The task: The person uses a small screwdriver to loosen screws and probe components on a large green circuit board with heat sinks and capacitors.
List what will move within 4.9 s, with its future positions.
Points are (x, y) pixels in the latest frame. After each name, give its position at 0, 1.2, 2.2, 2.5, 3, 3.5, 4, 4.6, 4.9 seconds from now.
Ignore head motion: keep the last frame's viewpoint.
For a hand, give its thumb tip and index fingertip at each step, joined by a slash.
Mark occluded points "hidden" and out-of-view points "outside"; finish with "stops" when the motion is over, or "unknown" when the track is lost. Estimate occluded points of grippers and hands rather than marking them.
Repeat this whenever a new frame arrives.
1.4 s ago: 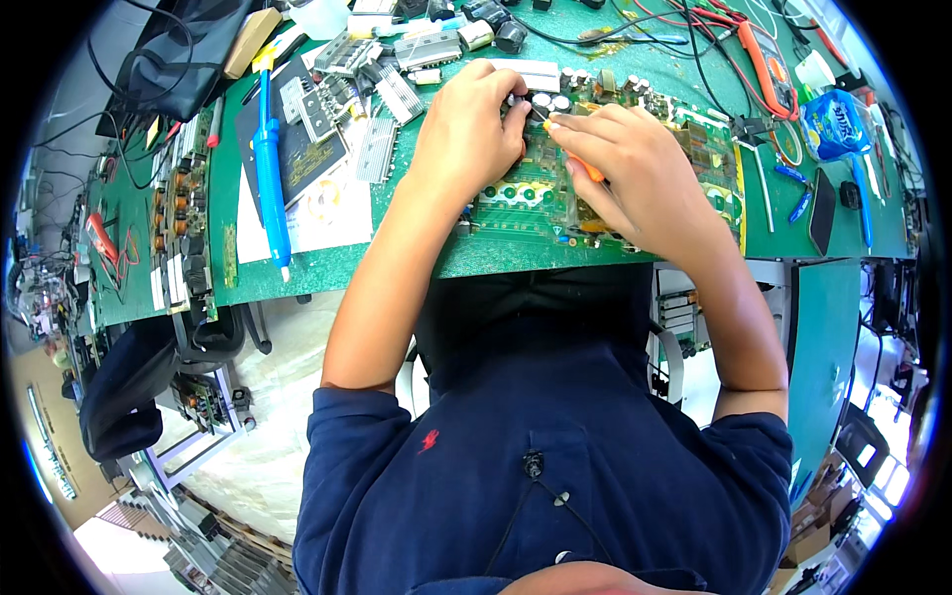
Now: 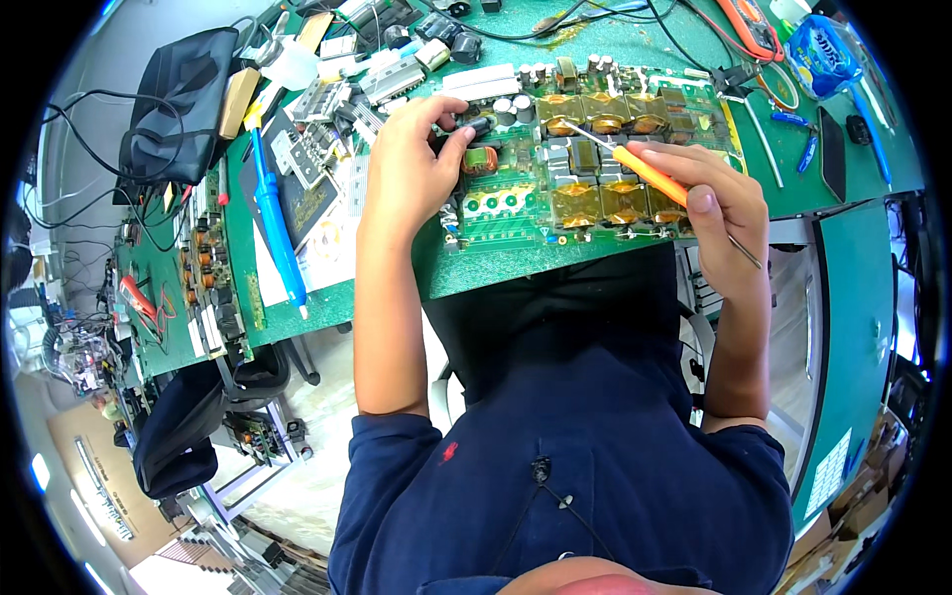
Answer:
small orange-handled screwdriver: (652, 176) (684, 195) (584, 194) (555, 183) (557, 165) (587, 154) (597, 163) (517, 180) (490, 177)
small black cylindrical capacitor: (474, 128) (335, 138) hidden hidden hidden hidden hidden hidden hidden
left hand: (467, 134)/(458, 122) (368, 113)/(352, 106) (478, 112)/(465, 91) (488, 97)/(489, 80) (498, 118)/(494, 97) (511, 124)/(513, 99) (497, 108)/(502, 98) stops
right hand: (691, 182)/(645, 157) (742, 195)/(675, 172) (589, 217)/(576, 180) (557, 202)/(542, 164) (560, 184)/(560, 157) (585, 187)/(578, 151) (607, 177)/(602, 151) (486, 214)/(508, 180) (453, 214)/(486, 196)

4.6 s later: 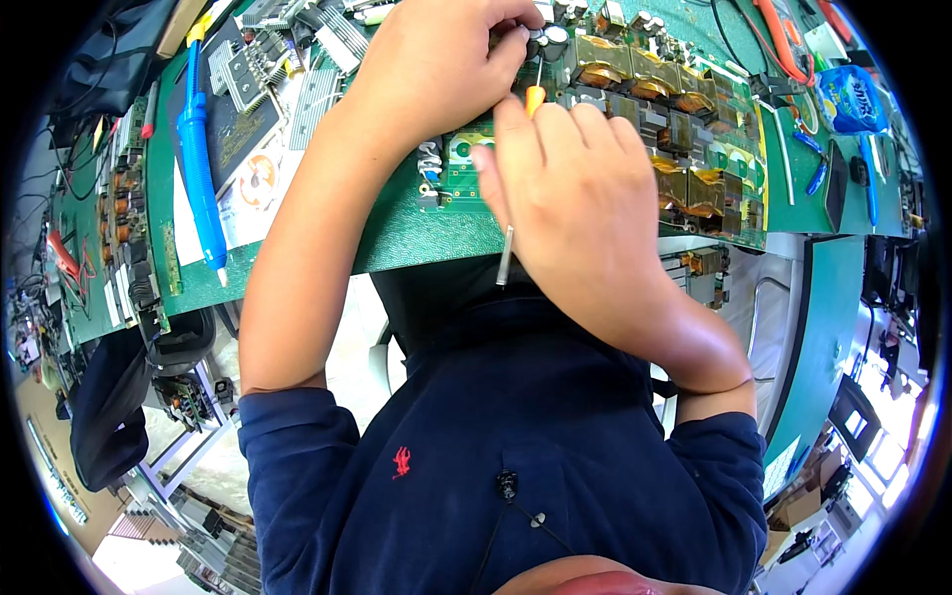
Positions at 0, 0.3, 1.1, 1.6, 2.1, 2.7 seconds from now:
small orange-handled screwdriver: (530, 126) (493, 117) (596, 122) (514, 125) (501, 118) (527, 111)
left hand: (519, 28)/(526, 22) (512, 30)/(519, 22) (518, 45)/(522, 26) (516, 38)/(524, 24) (503, 25)/(522, 2) outside
right hand: (479, 163)/(518, 124) (434, 156)/(483, 140) (558, 136)/(575, 124) (441, 178)/(512, 139) (433, 174)/(497, 122) (496, 138)/(517, 83)

